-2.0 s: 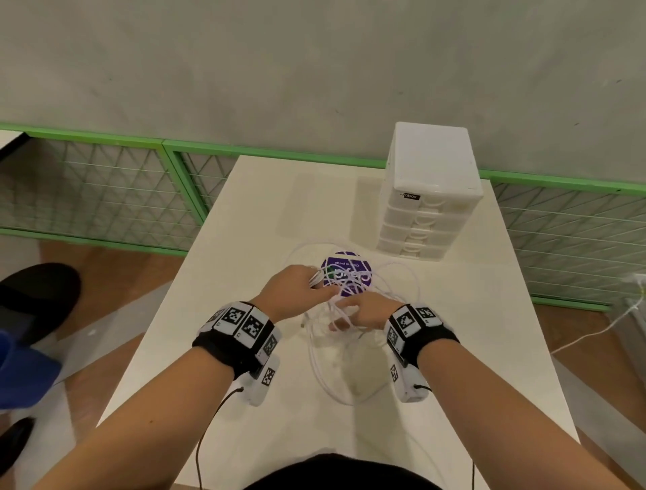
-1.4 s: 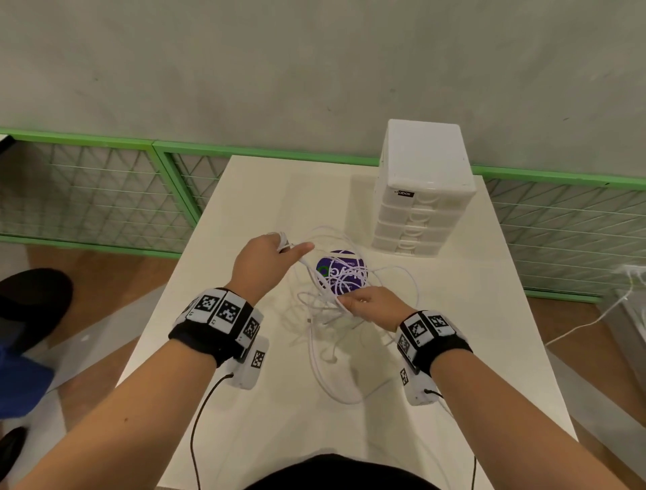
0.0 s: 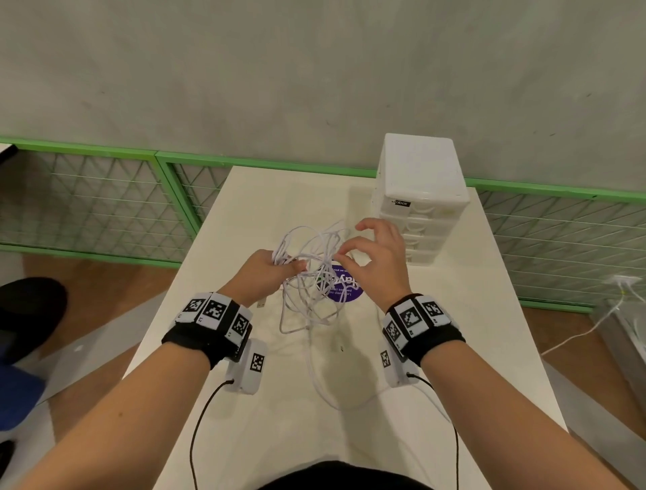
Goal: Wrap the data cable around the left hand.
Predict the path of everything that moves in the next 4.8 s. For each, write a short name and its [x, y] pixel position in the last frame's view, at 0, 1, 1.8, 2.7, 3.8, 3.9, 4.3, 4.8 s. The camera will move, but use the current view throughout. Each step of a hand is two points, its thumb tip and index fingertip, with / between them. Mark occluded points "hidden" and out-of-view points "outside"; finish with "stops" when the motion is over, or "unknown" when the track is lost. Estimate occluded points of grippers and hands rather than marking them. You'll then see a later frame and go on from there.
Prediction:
white data cable: [312, 275] [307, 273] [308, 288] [300, 292] [323, 292] [329, 291] [326, 274] [319, 286]
left hand: [305, 261]/[282, 274] [293, 256]/[276, 277] [324, 282]/[317, 276] [312, 272]/[292, 282] [319, 228]/[299, 249] [337, 229]/[314, 247] [310, 196]/[291, 223] [331, 215]/[309, 243]
right hand: [337, 253]/[341, 252] [371, 248]/[369, 242] [319, 267]/[318, 275] [366, 282]/[379, 297] [335, 285]/[344, 265] [324, 295]/[328, 272] [371, 297]/[366, 304] [328, 300]/[325, 279]

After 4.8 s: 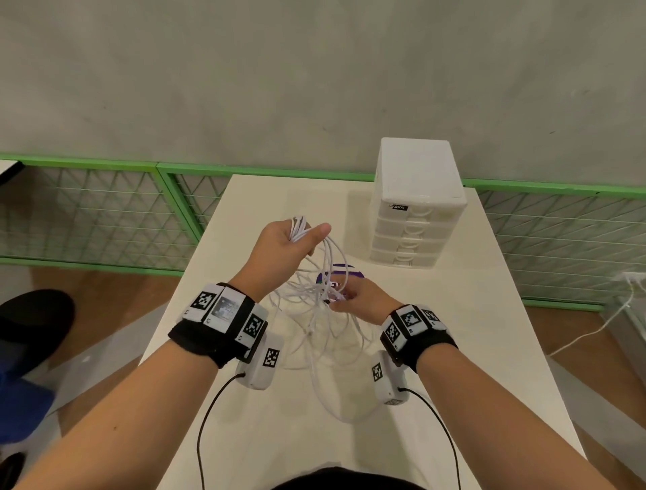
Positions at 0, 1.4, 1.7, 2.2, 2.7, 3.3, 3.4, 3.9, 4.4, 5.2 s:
white data cable: [317, 293] [313, 299] [314, 308] [315, 317] [310, 298] [316, 306] [318, 307] [319, 313] [312, 315] [304, 297]
left hand: [326, 223]/[305, 252] [311, 269]/[305, 268] [292, 266]/[276, 296] [291, 305]/[273, 303] [289, 265]/[283, 274] [300, 275]/[308, 276] [303, 272]/[304, 287] [306, 297]/[308, 306] [321, 309]/[325, 306] [294, 256]/[289, 261]
right hand: [328, 306]/[324, 286] [323, 281]/[315, 286] [340, 288]/[333, 292] [334, 297]/[328, 303] [344, 294]/[344, 302] [343, 296]/[341, 290] [342, 298]/[344, 278] [341, 299]/[342, 302] [325, 314]/[321, 307] [325, 294]/[312, 271]

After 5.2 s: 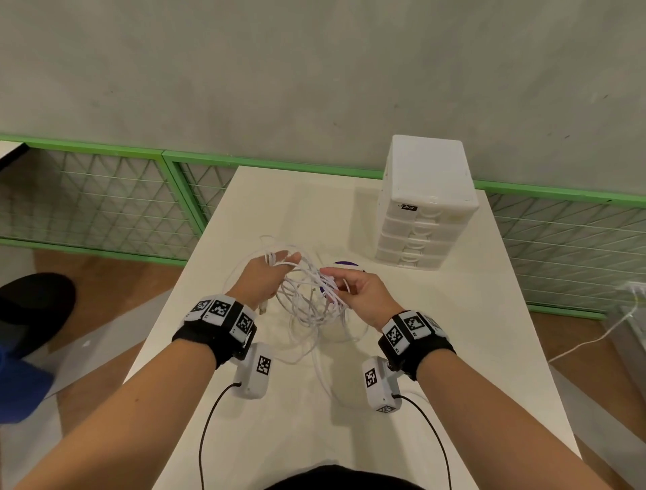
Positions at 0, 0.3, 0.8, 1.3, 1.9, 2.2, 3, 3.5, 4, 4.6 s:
white data cable: [308, 295] [307, 305] [311, 290] [329, 294] [323, 303] [327, 298] [337, 308] [327, 300] [341, 290] [334, 282]
left hand: [299, 253]/[294, 258] [298, 256]/[283, 280] [299, 244]/[296, 252] [324, 227]/[324, 228] [281, 205]/[294, 204] [319, 235]/[322, 238] [324, 299]/[319, 304] [322, 228]/[325, 225] [299, 187]/[301, 200] [305, 188]/[297, 196]
right hand: [329, 293]/[317, 269] [322, 302]/[307, 282] [328, 291]/[323, 278] [340, 290]/[346, 253] [341, 306]/[352, 310] [342, 292]/[342, 297] [383, 239]/[374, 243] [350, 241]/[340, 237] [348, 307]/[345, 298] [312, 267]/[344, 215]

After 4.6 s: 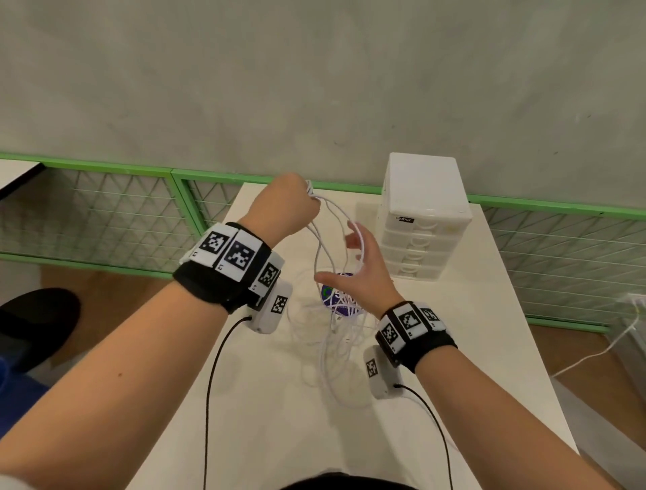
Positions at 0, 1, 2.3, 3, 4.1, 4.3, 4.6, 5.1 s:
left hand: [309, 201]/[301, 208] [348, 281]/[315, 286] [345, 281]/[318, 289] [314, 249]/[307, 272] [328, 255]/[314, 272] [331, 260]/[318, 277] [319, 250]/[307, 265] [319, 260]/[304, 276]
right hand: [315, 274]/[345, 226] [346, 248]/[365, 265] [334, 276]/[333, 267] [377, 276]/[369, 284] [348, 283]/[349, 263] [363, 285]/[357, 269] [393, 294]/[392, 269] [368, 273]/[360, 270]

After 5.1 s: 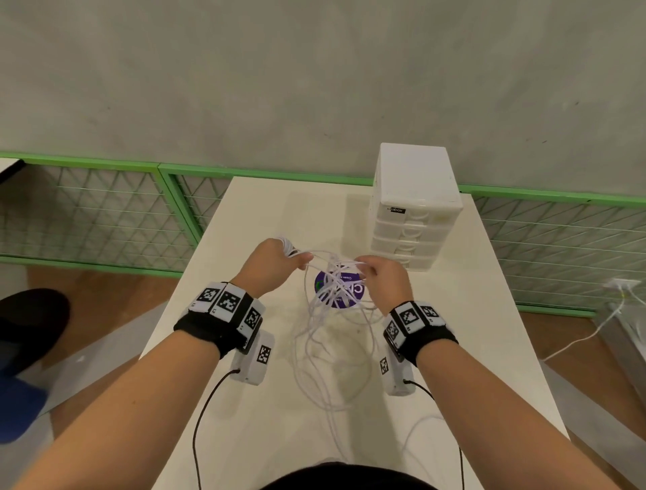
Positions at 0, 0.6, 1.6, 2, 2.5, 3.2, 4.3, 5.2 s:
white data cable: [331, 291] [326, 296] [311, 289] [310, 288] [307, 285] [302, 288] [315, 290] [316, 289]
left hand: [311, 253]/[296, 269] [331, 284]/[304, 278] [296, 268]/[275, 271] [300, 274]/[280, 276] [292, 270]/[271, 273] [288, 272]/[266, 280] [307, 277]/[284, 280] [308, 279]/[285, 285]
right hand: [360, 265]/[352, 262] [350, 263]/[340, 267] [356, 278]/[346, 285] [352, 270]/[352, 282] [361, 282]/[358, 278] [371, 266]/[356, 275] [349, 262]/[339, 262] [337, 272]/[334, 271]

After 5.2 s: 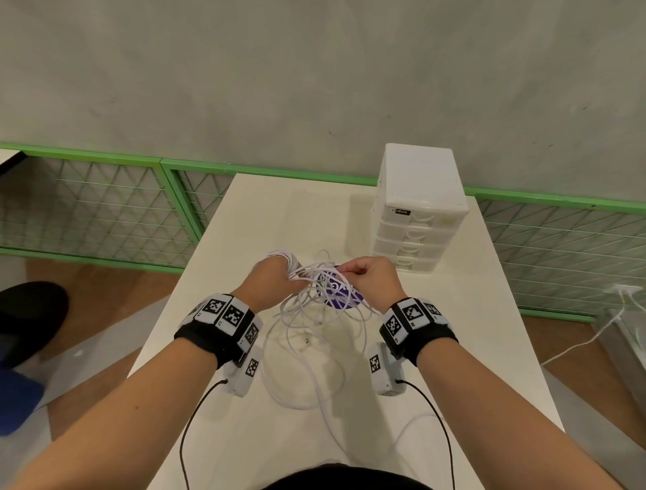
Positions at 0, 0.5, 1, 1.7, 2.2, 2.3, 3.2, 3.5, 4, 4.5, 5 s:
white data cable: [319, 290] [321, 289] [322, 287] [325, 292] [326, 295] [328, 297] [322, 304] [323, 303] [323, 307] [304, 281] [306, 254]
left hand: [311, 280]/[288, 285] [308, 273]/[289, 280] [314, 276]/[296, 283] [321, 277]/[312, 273] [318, 280]/[324, 279] [315, 286]/[327, 289] [325, 300]/[309, 308] [326, 300]/[322, 304] [327, 309]/[319, 313] [292, 258]/[294, 264] [285, 231]/[291, 242]
right hand: [340, 273]/[337, 272] [343, 270]/[338, 268] [344, 267]/[341, 266] [332, 260]/[321, 260] [330, 272]/[328, 279] [333, 268]/[328, 277] [324, 278]/[327, 268] [326, 268]/[333, 260] [338, 251]/[346, 247] [369, 282]/[370, 280] [376, 254]/[378, 251]

